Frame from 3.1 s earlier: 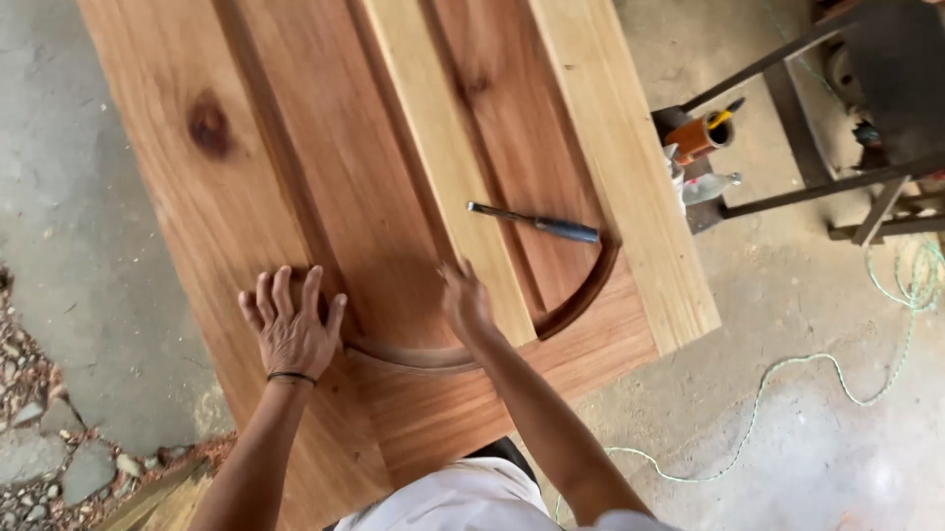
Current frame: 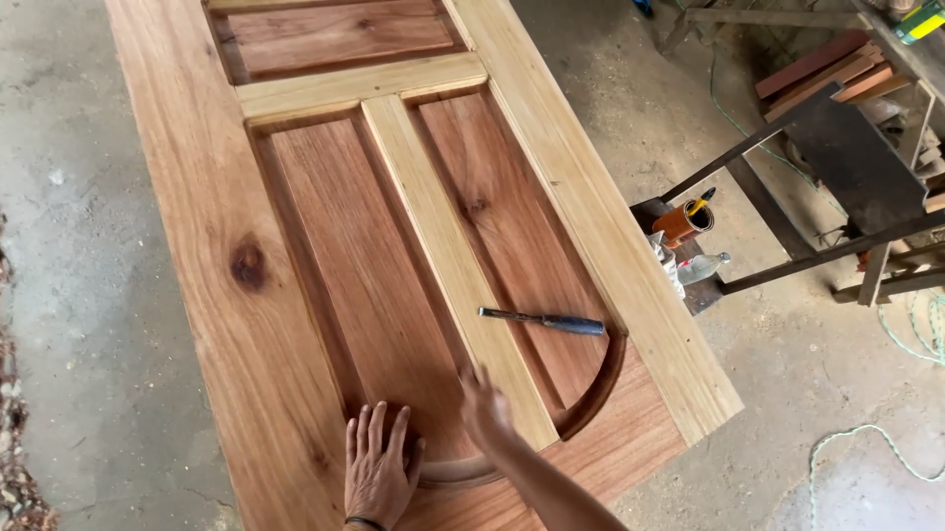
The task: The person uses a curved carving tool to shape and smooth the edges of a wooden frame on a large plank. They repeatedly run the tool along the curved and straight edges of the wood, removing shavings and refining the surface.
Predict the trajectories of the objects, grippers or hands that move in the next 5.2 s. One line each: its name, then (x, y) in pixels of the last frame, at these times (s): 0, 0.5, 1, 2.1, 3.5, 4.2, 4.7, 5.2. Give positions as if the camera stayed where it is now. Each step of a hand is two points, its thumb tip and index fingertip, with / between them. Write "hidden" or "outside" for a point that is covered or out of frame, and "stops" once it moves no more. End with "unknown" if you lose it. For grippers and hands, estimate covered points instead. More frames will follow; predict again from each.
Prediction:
small folded piece of reddish-brown sandpaper: hidden hidden hidden hidden (431, 308) (422, 279) (404, 237) (414, 264)
left hand: (419, 442)/(405, 409) (412, 443)/(400, 412) (415, 438)/(400, 406) (420, 438)/(406, 408) (445, 460)/(412, 409) stops
right hand: (463, 402)/(466, 380) (519, 456)/(487, 444) (469, 373)/(475, 374) (479, 423)/(476, 405) (439, 336)/(436, 321) (420, 278)/(436, 262) (417, 236)/(414, 242) (428, 265)/(418, 272)

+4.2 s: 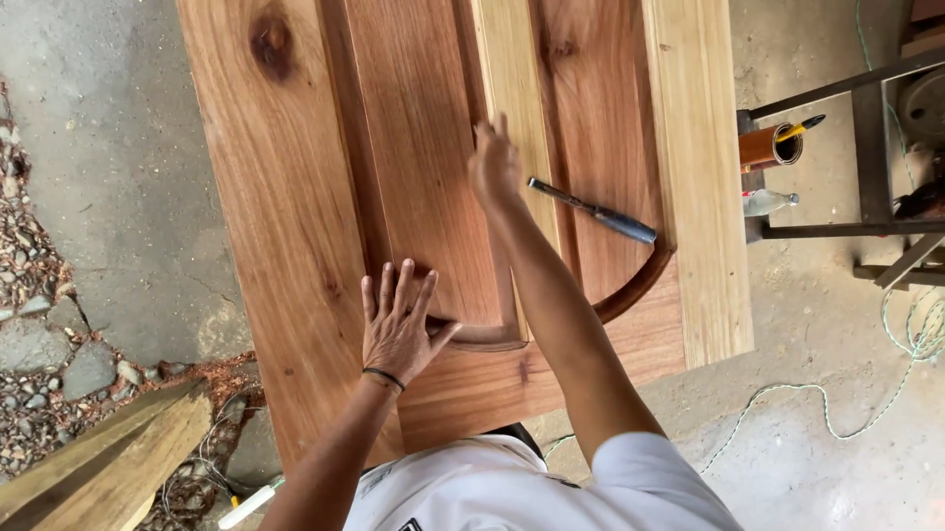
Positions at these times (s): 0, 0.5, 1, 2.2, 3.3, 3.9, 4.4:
small folded piece of reddish-brown sandpaper: (475, 131) (468, 71) (471, 110) (473, 141) (493, 252) (498, 311) (470, 224)
left hand: (460, 327)/(433, 274) (460, 319)/(434, 269) (463, 323)/(436, 271) (463, 324)/(440, 270) (452, 338)/(452, 289) (476, 266)/(485, 250) (474, 220)/(473, 217)
right hand: (476, 128)/(496, 115) (482, 75)/(478, 81) (486, 116)/(473, 121) (473, 156)/(475, 153) (502, 275)/(492, 259) (500, 324)/(492, 310) (464, 231)/(474, 222)

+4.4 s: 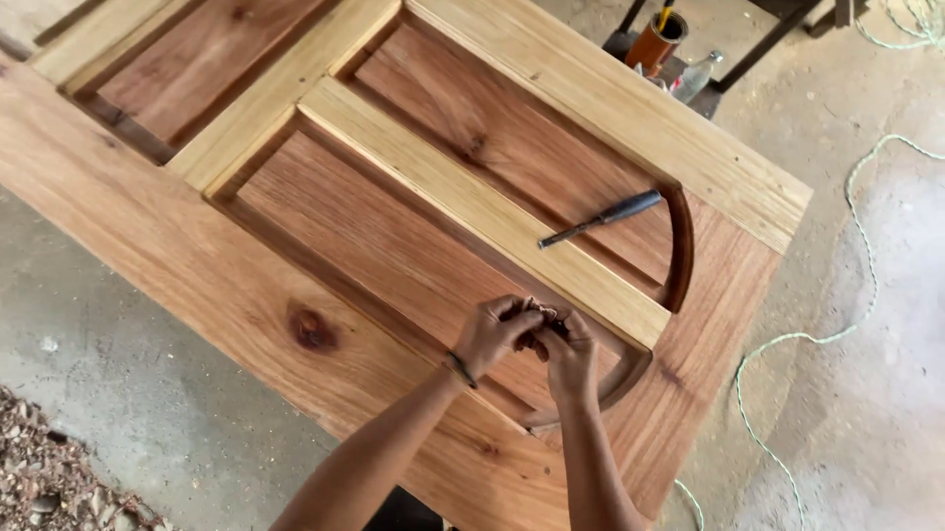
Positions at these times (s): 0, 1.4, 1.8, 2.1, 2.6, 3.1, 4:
small folded piece of reddish-brown sandpaper: (540, 319) (579, 327) (620, 362) (625, 362) (633, 361) (615, 356) (593, 325)
left hand: (543, 316)/(538, 313) (575, 332)/(578, 319) (610, 361)/(615, 354) (614, 360)/(615, 350) (630, 358)/(623, 348) (606, 356)/(608, 347) (594, 320)/(591, 322)
right hand: (540, 326)/(541, 314) (603, 458)/(626, 435) stops

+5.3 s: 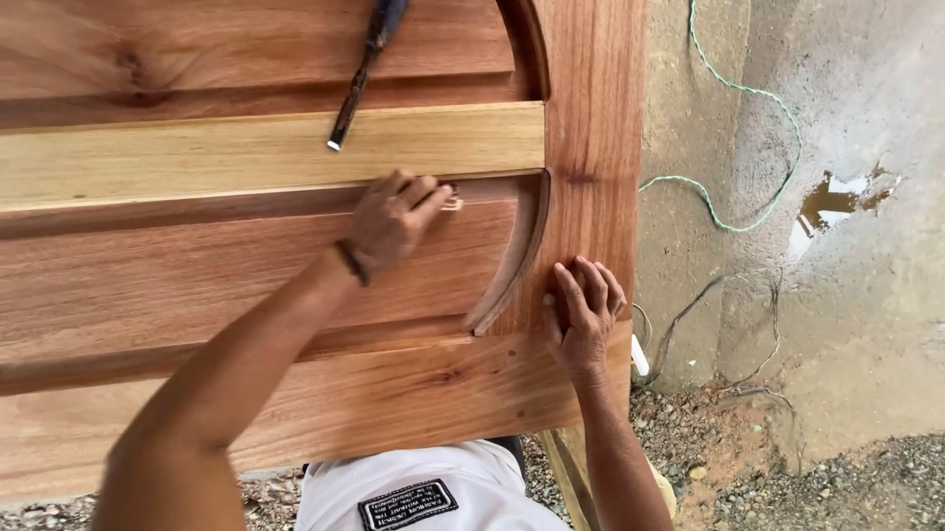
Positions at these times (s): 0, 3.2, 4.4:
small folded piece of reddish-brown sandpaper: (449, 199) (531, 188) (439, 196)
left hand: (443, 206)/(451, 194) (512, 191)/(513, 184) (432, 206)/(445, 205)
right hand: (550, 296)/(559, 267) (644, 450)/(603, 448) (434, 207)/(419, 183)

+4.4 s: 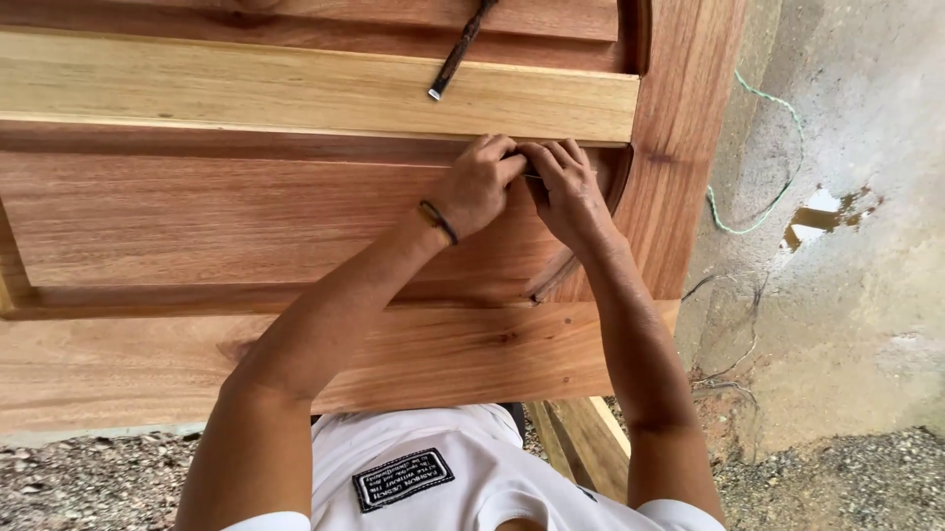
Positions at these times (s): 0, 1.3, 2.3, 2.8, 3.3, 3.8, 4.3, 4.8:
small folded piece of reddish-brown sandpaper: (526, 165) (378, 164) (298, 167) (521, 178) (520, 178) (119, 177) (3, 173) outside
left hand: (510, 175)/(522, 176) (34, 217)/(4, 200) outside (19, 191)/(47, 193) (34, 188)/(52, 172) outside outside outside
right hand: (526, 175)/(520, 149) (410, 161)/(398, 174) (324, 168)/(279, 151) (533, 184)/(529, 169) (525, 182)/(524, 168) (143, 176)/(151, 187) (2, 162)/(25, 176) outside/(9, 183)

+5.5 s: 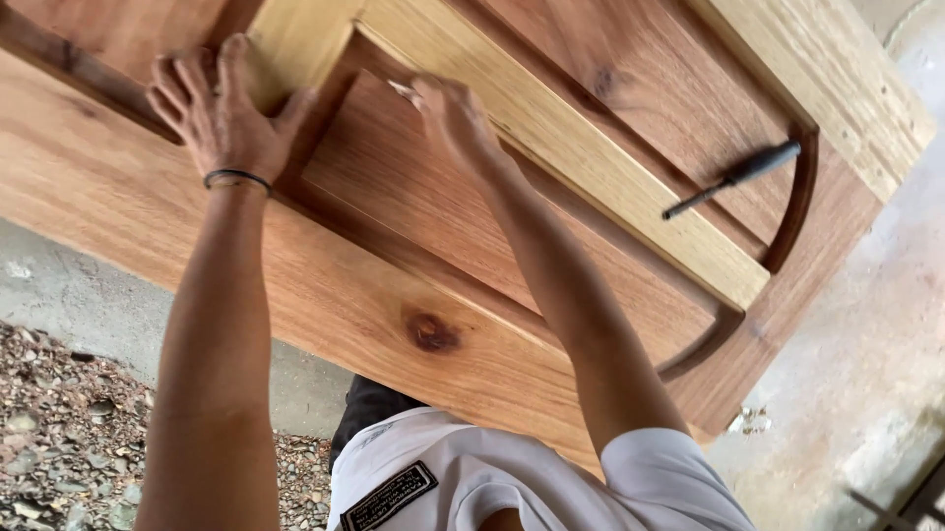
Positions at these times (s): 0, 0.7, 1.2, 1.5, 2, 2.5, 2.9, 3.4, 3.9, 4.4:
small folded piece of reddish-brown sandpaper: (402, 90) (554, 194) (456, 129) (571, 204) (543, 183) (431, 104) (376, 58) (578, 208) (407, 65) (434, 126)
left hand: (308, 89)/(235, 36) (303, 81)/(227, 29) (299, 81)/(229, 36) (295, 84)/(227, 36) (299, 84)/(228, 35) (298, 83)/(229, 36) (354, 111)/(298, 62) (405, 170)/(352, 122) (405, 179)/(345, 128) (399, 186)/(341, 136)
right hand: (421, 96)/(421, 121) (569, 202)/(561, 186) (476, 123)/(466, 143) (575, 211)/(578, 216) (543, 186)/(551, 197) (441, 100)/(447, 120) (397, 61)/(398, 86) (583, 217)/(586, 218) (405, 80)/(405, 75) (419, 136)/(421, 126)

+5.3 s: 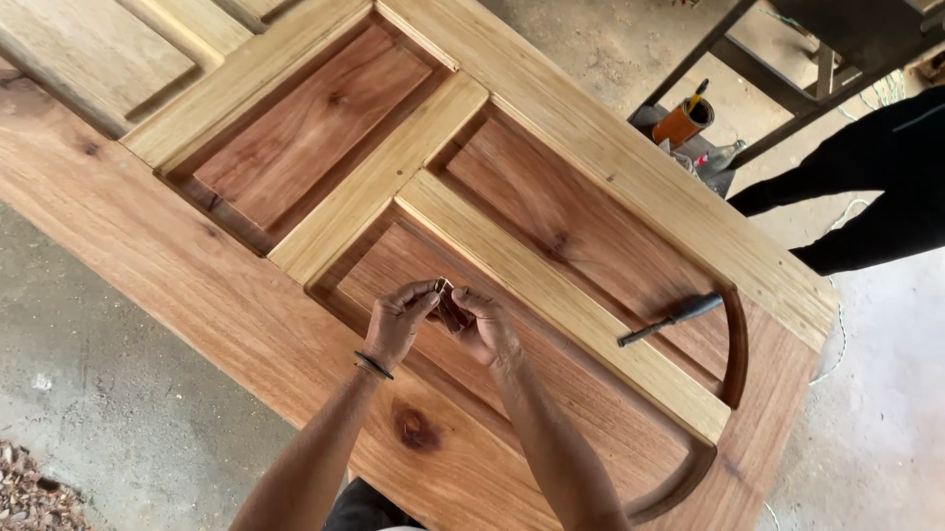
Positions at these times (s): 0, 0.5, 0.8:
small folded piece of reddish-brown sandpaper: (450, 304) (468, 324) (477, 321)
left hand: (439, 295)/(440, 288) (460, 315)/(461, 301) (465, 330)/(467, 317)
right hand: (444, 289)/(445, 292) (462, 326)/(467, 316) (470, 310)/(479, 314)

